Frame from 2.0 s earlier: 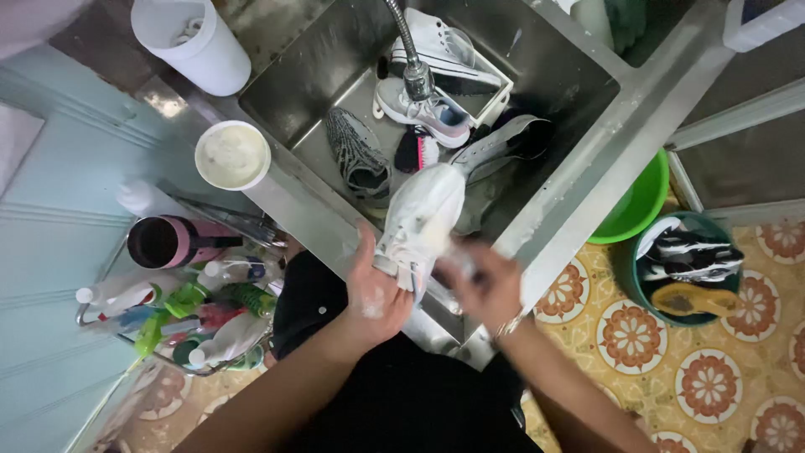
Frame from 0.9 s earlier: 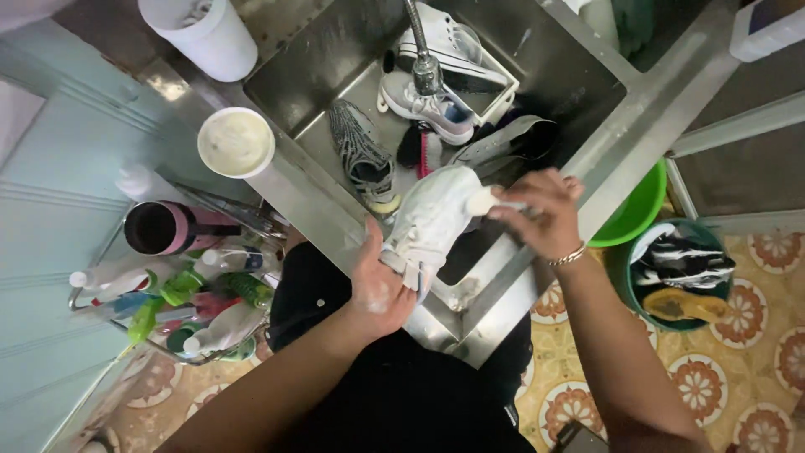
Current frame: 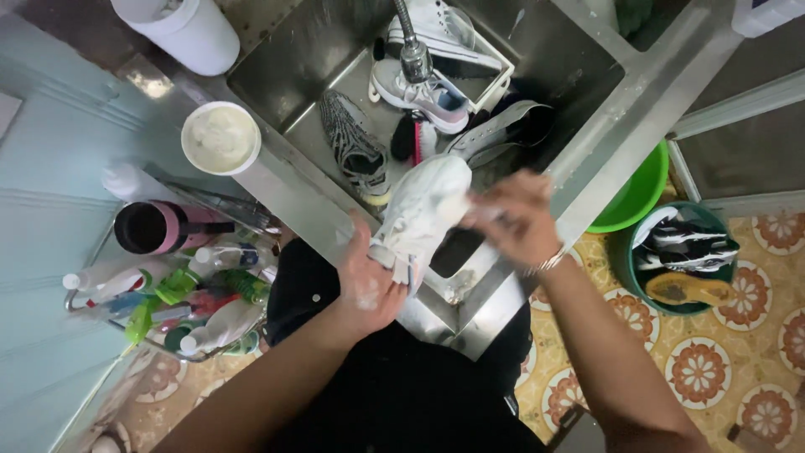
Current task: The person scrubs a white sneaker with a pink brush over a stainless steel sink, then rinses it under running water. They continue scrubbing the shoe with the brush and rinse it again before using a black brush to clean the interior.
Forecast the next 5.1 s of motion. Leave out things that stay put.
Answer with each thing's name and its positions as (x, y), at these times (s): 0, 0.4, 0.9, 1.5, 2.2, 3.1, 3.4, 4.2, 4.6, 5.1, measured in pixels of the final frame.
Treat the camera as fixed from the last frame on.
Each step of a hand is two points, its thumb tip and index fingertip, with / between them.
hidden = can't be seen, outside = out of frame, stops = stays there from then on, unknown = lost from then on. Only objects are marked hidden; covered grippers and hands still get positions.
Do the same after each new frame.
white sneaker with pink heel: (421, 216) (422, 218) (423, 216) (424, 217) (380, 206) (402, 206) (409, 203) (409, 212) (414, 208) (393, 207)
small white-headed brush: (464, 209) (473, 196) (449, 225) (440, 240) (461, 200) (453, 180) (427, 224) (457, 196) (429, 230) (491, 162)
left hand: (353, 216)/(419, 214) (356, 218)/(420, 214) (355, 217)/(423, 216) (349, 217)/(417, 217) (323, 201)/(378, 197) (337, 196)/(406, 190) (339, 203)/(408, 198) (339, 209)/(411, 203) (335, 210)/(410, 209) (323, 202)/(397, 194)
right hand: (466, 225)/(470, 201) (471, 208)/(477, 188) (458, 240)/(456, 218) (443, 254)/(445, 238) (480, 201)/(480, 190) (458, 198)/(468, 182) (425, 236)/(439, 220) (458, 207)/(477, 203) (441, 233)/(455, 222) (488, 176)/(505, 169)

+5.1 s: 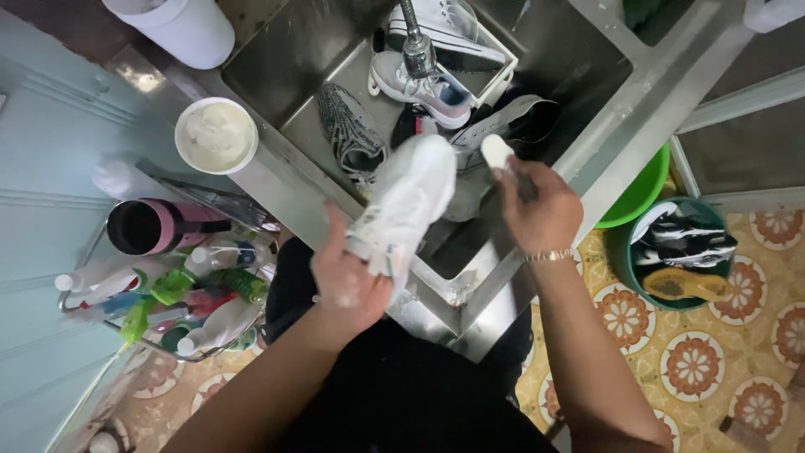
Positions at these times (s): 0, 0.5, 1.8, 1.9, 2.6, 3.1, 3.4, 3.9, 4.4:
white sneaker with pink heel: (402, 208) (359, 199) (407, 218) (405, 219) (412, 223) (411, 221) (410, 222) (410, 225) (416, 226)
pink scrub brush: (425, 126) (422, 134) (470, 217) (457, 229) (462, 239) (451, 242) (450, 243) (471, 217) (486, 196)
left hand: (329, 203)/(406, 194) (294, 194)/(359, 179) (345, 210)/(403, 202) (342, 206)/(407, 200) (344, 211)/(419, 210) (343, 207)/(415, 208) (338, 210)/(412, 208) (344, 210)/(416, 208) (348, 212)/(420, 213)
right hand: (499, 174)/(516, 167) (418, 158)/(424, 151) (453, 239)/(471, 218) (434, 255)/(457, 225) (447, 250)/(470, 237) (443, 255)/(460, 235) (444, 259)/(470, 243) (447, 236)/(466, 233) (459, 217)/(472, 198)

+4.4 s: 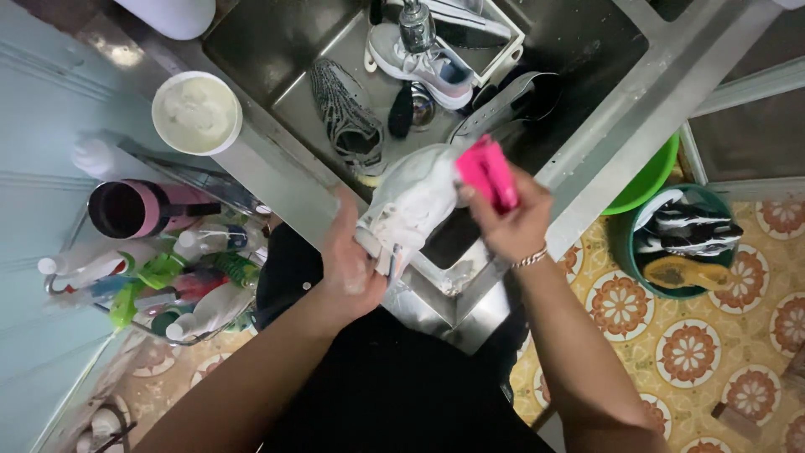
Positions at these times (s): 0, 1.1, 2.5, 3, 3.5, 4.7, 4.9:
white sneaker with pink heel: (413, 205) (406, 199) (405, 199) (413, 198) (416, 188) (410, 191) (407, 196)
pink scrub brush: (485, 174) (441, 231) (473, 178) (439, 226) (430, 220) (411, 221) (390, 256)
left hand: (340, 190)/(416, 192) (328, 186)/(409, 182) (333, 190)/(409, 186) (326, 186)/(401, 198) (317, 185)/(417, 175) (305, 184)/(411, 189) (311, 180)/(386, 209)
right hand: (457, 196)/(471, 177) (434, 238)/(447, 228) (447, 196)/(461, 190) (430, 231)/(447, 214) (413, 240)/(423, 204) (399, 248)/(402, 225) (389, 267)/(387, 245)

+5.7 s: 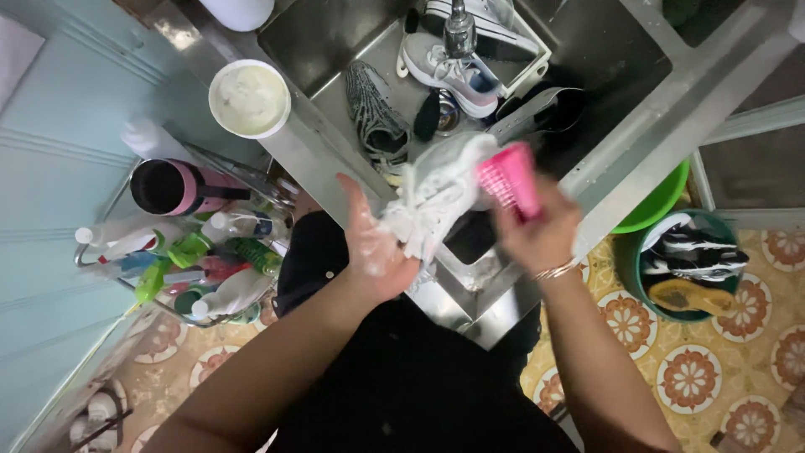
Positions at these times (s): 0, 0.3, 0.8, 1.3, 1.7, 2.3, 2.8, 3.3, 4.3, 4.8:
white sneaker with pink heel: (438, 195) (456, 184) (427, 173) (374, 181) (371, 183) (400, 195) (444, 224) (458, 240) (471, 234) (471, 248)
pink scrub brush: (508, 180) (486, 226) (462, 202) (446, 148) stops
small white-headed brush: hidden hidden hidden hidden hidden hidden (489, 209) (478, 223) (453, 251) (496, 220)
left hand: (337, 176)/(446, 173) (330, 178)/(428, 170) (430, 260)/(410, 225) (383, 255)/(364, 203) (375, 249)/(361, 190) (395, 261)/(393, 203) (439, 279)/(442, 226) (459, 290)/(457, 227) (464, 295)/(461, 238) (465, 296)/(466, 237)
right hand: (497, 197)/(507, 181) (471, 230)/(466, 185) (447, 188)/(434, 176) (414, 208)/(415, 198) (423, 207)/(416, 196) (483, 205)/(489, 192) (503, 222)/(514, 203) (483, 232)/(497, 221) (475, 249)/(482, 232) (491, 234)/(499, 217)

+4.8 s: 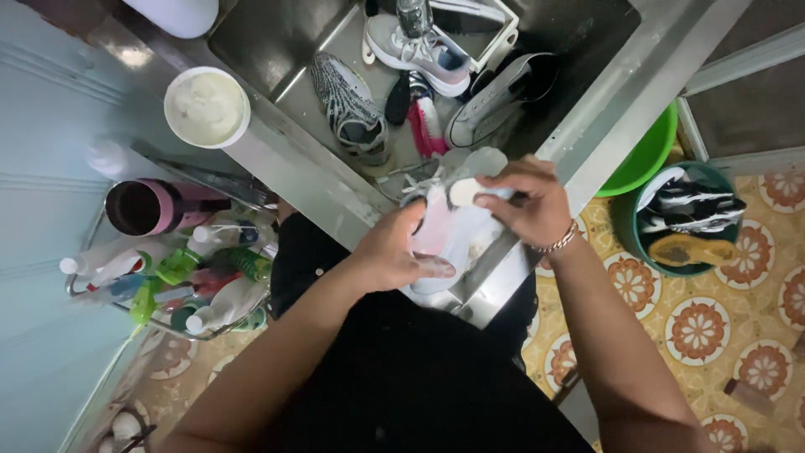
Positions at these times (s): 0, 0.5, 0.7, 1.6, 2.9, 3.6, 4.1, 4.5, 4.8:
white sneaker with pink heel: (453, 224) (458, 218) (454, 220) (352, 170) (359, 172) (350, 162) (387, 180) (415, 206) (418, 207)
pink scrub brush: (425, 127) (425, 127) (425, 127) hidden hidden (438, 83) (506, 161) (485, 200) (474, 205)
small white-headed brush: (475, 193) (446, 232) (442, 235) (339, 6) hidden hidden hidden hidden hidden
left hand: (452, 273)/(448, 214) (455, 275)/(456, 216) (453, 278)/(450, 218) (354, 218)/(345, 207) (331, 195)/(345, 186) (343, 208)/(344, 186) (360, 187)/(359, 212) (391, 206)/(398, 231) (388, 209)/(408, 212)
right hand: (472, 207)/(478, 189) (456, 250)/(455, 233) (463, 233)/(464, 218) (356, 39)/(353, 3) (430, 189)/(425, 178) (427, 107)/(438, 106) (487, 160)/(494, 131) (462, 217)/(480, 172) (448, 226)/(475, 178)

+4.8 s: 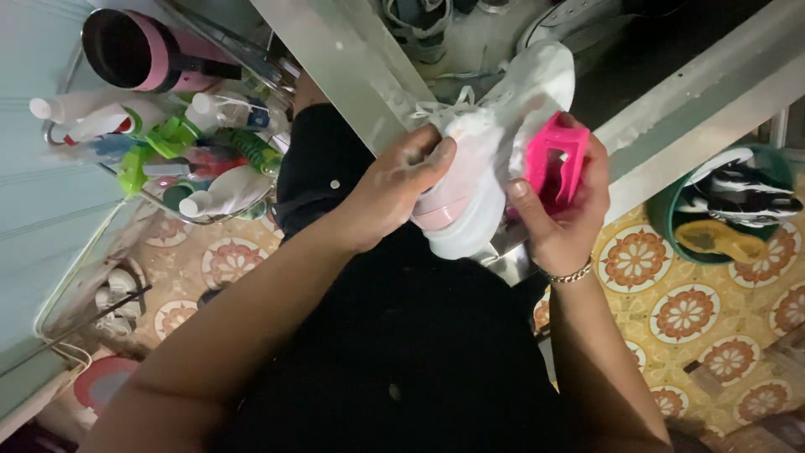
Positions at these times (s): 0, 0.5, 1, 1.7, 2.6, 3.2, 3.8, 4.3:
white sneaker with pink heel: (488, 151) (493, 159) (506, 153) (501, 160) (511, 165) (507, 172) stops
pink scrub brush: (548, 164) (548, 172) (525, 191) (527, 183) (530, 201) (546, 187) (520, 219) (514, 218)
left hand: (451, 143)/(470, 153) (463, 157)/(440, 180) (472, 163)/(450, 191) (473, 165)/(446, 192) (477, 168)/(458, 189) (478, 174)/(452, 193) (480, 174)/(467, 193) (480, 175)/(459, 195)
right hand: (512, 182)/(567, 131) (514, 192)/(559, 137) (503, 212)/(542, 158) (507, 203)/(540, 153) (508, 219)/(540, 172) (522, 199)/(555, 153) (497, 232)/(525, 186) (492, 235)/(518, 184)

